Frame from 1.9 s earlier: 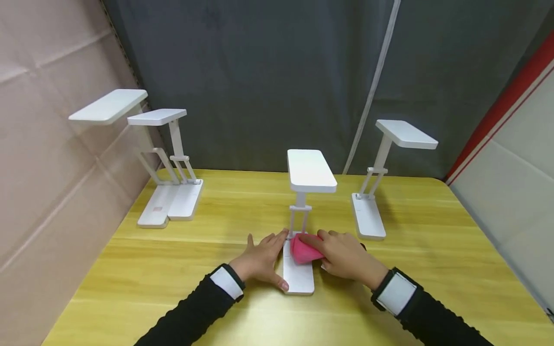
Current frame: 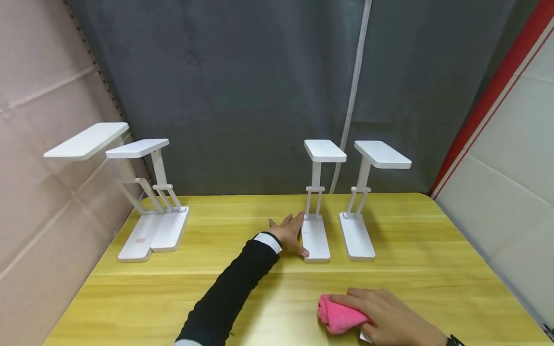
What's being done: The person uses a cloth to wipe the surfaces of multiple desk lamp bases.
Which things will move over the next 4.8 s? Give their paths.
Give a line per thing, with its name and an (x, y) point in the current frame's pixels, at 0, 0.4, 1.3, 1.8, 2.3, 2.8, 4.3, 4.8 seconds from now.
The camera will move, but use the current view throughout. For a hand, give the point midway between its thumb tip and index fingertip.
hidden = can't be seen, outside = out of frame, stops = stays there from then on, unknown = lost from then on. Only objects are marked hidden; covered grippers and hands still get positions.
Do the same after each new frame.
pink cloth: (339, 314) (340, 315) (338, 314) (330, 314) (321, 310) (288, 276) (274, 282) (291, 327)
small white desk lamp: (162, 186) (162, 186) (162, 185) (187, 204) (249, 230) (276, 239) stops
left hand: (309, 234) (304, 231) (163, 230) (190, 254) (247, 287) (274, 301) (272, 288) (271, 289)
right hand: (345, 316) (347, 317) (346, 317) (338, 314) (329, 308) (297, 275) (282, 284) (296, 317)

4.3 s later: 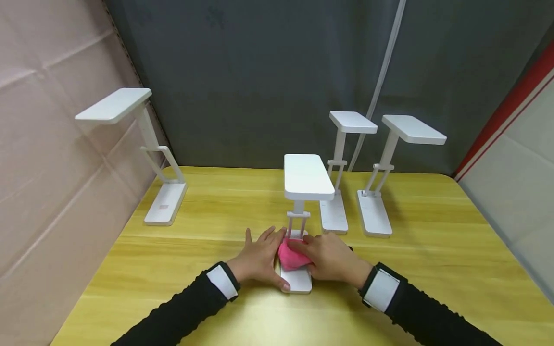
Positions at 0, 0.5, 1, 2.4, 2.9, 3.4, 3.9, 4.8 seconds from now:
pink cloth: (293, 255) (309, 296) (304, 250) (290, 261) (310, 296) (307, 254) (316, 294) (297, 262)
right hand: (300, 257) (314, 287) (313, 251) (297, 262) (316, 286) (317, 255) (323, 294) (304, 262)

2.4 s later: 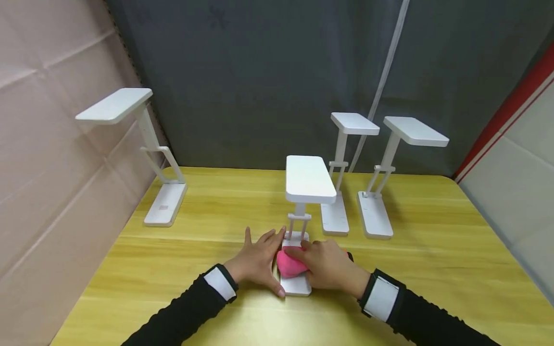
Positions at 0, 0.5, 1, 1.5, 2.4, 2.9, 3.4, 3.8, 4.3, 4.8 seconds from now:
pink cloth: (291, 262) (311, 298) (309, 256) (317, 296) (298, 263) (310, 310) (308, 254) (314, 285) (302, 261) (289, 272)
right hand: (299, 264) (317, 288) (318, 256) (325, 296) (305, 263) (313, 299) (316, 254) (320, 285) (310, 262) (298, 271)

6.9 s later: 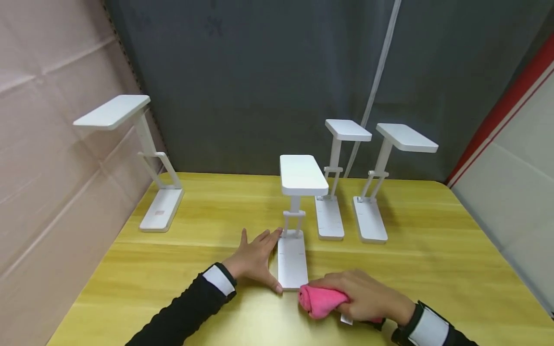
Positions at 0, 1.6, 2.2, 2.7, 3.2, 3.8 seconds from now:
pink cloth: (320, 300) (327, 288) (327, 293) (325, 292) (325, 291) (332, 288)
small white desk lamp: (294, 212) (294, 173) stops
large white desk lamp: (149, 152) hidden (152, 162) (181, 188) (216, 207) (278, 220)
right hand: (325, 302) (333, 289) (333, 293) (331, 292) (332, 291) (338, 289)

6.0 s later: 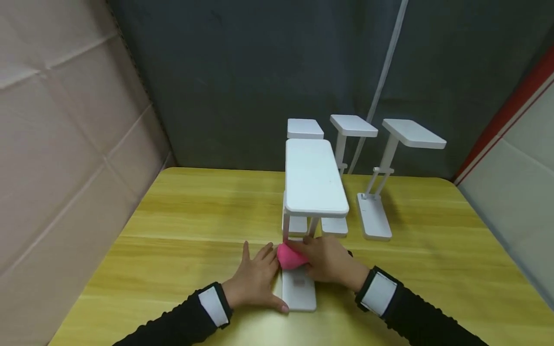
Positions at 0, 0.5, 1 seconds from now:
pink cloth: (292, 257) (294, 289) (325, 257)
right hand: (299, 257) (301, 289) (330, 267)

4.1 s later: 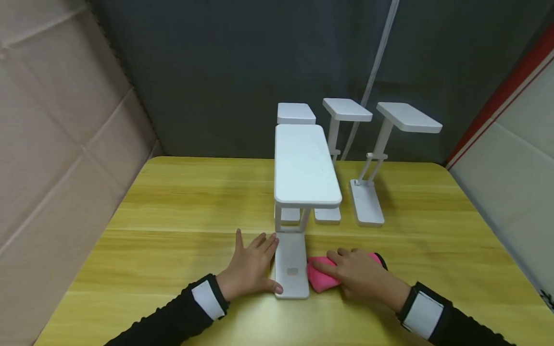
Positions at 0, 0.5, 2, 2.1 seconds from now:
pink cloth: hidden (328, 276) (305, 252) (298, 243)

